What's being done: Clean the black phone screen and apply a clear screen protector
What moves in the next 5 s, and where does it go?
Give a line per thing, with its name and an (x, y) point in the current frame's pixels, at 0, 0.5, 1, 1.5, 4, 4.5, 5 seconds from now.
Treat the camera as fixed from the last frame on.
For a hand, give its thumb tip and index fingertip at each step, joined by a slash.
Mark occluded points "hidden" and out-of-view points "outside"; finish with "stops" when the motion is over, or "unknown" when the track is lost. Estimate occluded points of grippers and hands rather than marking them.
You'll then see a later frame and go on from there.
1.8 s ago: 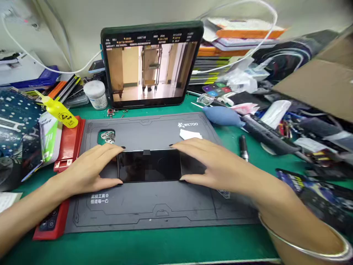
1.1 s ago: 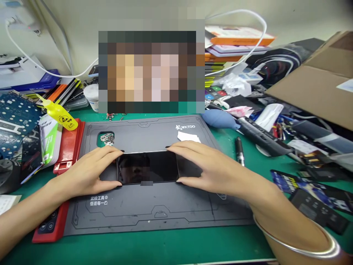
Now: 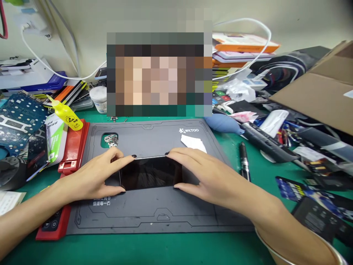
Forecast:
black smartphone: (151, 173) (150, 173) (151, 173) (151, 179) (146, 185) (146, 184) (155, 173)
left hand: (121, 184)/(137, 160) (121, 184)/(136, 158) (122, 186)/(135, 159) (130, 197)/(136, 163) (135, 201)/(136, 171) (131, 199)/(131, 166) (124, 185)/(130, 157)
right hand: (177, 179)/(164, 160) (176, 178)/(163, 161) (172, 179)/(159, 158) (143, 191)/(137, 164) unknown

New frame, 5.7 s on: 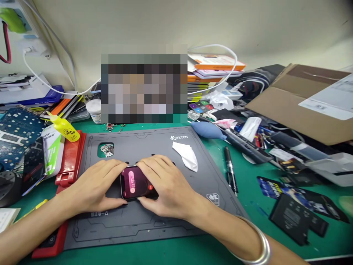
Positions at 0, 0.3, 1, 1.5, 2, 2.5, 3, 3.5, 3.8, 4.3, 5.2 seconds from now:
left hand: (126, 198)/(129, 170) (125, 195)/(129, 172) (119, 192)/(125, 170) (118, 193)/(125, 171) (118, 194)/(125, 170) (120, 194)/(126, 169) stops
right hand: (142, 189)/(135, 169) (140, 190)/(133, 170) (144, 193)/(142, 160) (165, 190)/(158, 164) (165, 190)/(156, 166) (166, 173)/(161, 165) (169, 166)/(167, 162) (170, 165)/(169, 163) (170, 163)/(170, 162) (182, 145)/(179, 154) (183, 144)/(183, 153)

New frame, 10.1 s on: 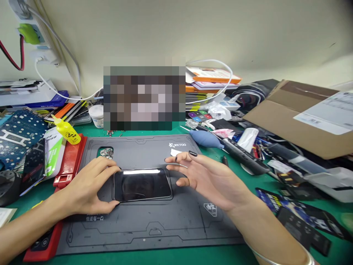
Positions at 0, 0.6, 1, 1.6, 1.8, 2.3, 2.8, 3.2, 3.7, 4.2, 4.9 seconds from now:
clear screen protector: (142, 183) (138, 179) (138, 178) (141, 160) (136, 155) (136, 147) (142, 151) (142, 151) (142, 152) (140, 146) (138, 145)
left hand: (116, 195)/(122, 173) (112, 190)/(117, 166) (113, 190)/(117, 163) (113, 181)/(114, 160) (111, 180)/(112, 167) (111, 178)/(109, 171) (112, 177)/(110, 170) (113, 178)/(111, 170) (113, 179)/(112, 170) (114, 180)/(113, 171) (108, 172)/(107, 167)
right hand: (188, 152)/(180, 160) (158, 187)/(155, 169) (161, 186)/(156, 171) (176, 154)/(172, 154) (163, 153)/(163, 152) (155, 141)/(157, 149) (156, 140)/(158, 147) (152, 159)/(151, 144) (152, 161)/(143, 144) (153, 154)/(139, 142) (164, 144)/(154, 136)

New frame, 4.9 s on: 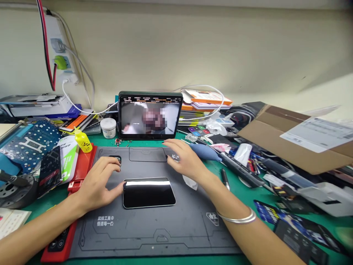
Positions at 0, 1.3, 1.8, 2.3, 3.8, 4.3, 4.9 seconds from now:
yellow squeeze bottle: (83, 141) (108, 155) (129, 181) (130, 185) (127, 185) stops
white cleaning wipe: (190, 183) (189, 170) stops
left hand: (120, 178)/(121, 173) (108, 159)/(109, 150) (124, 183)/(130, 174) (126, 188)/(132, 180) (123, 188)/(129, 180) (120, 185)/(125, 174) (122, 187)/(127, 177)
right hand: (170, 155)/(161, 147) (191, 165)/(191, 165) stops

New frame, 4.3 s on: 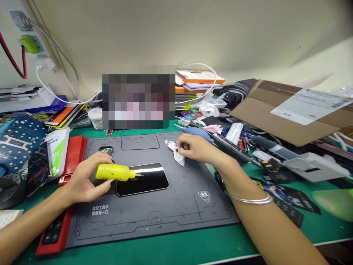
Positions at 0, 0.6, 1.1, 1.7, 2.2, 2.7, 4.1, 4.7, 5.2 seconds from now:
left hand: (110, 176)/(113, 165) (111, 178)/(116, 168) (112, 179)/(115, 169) stops

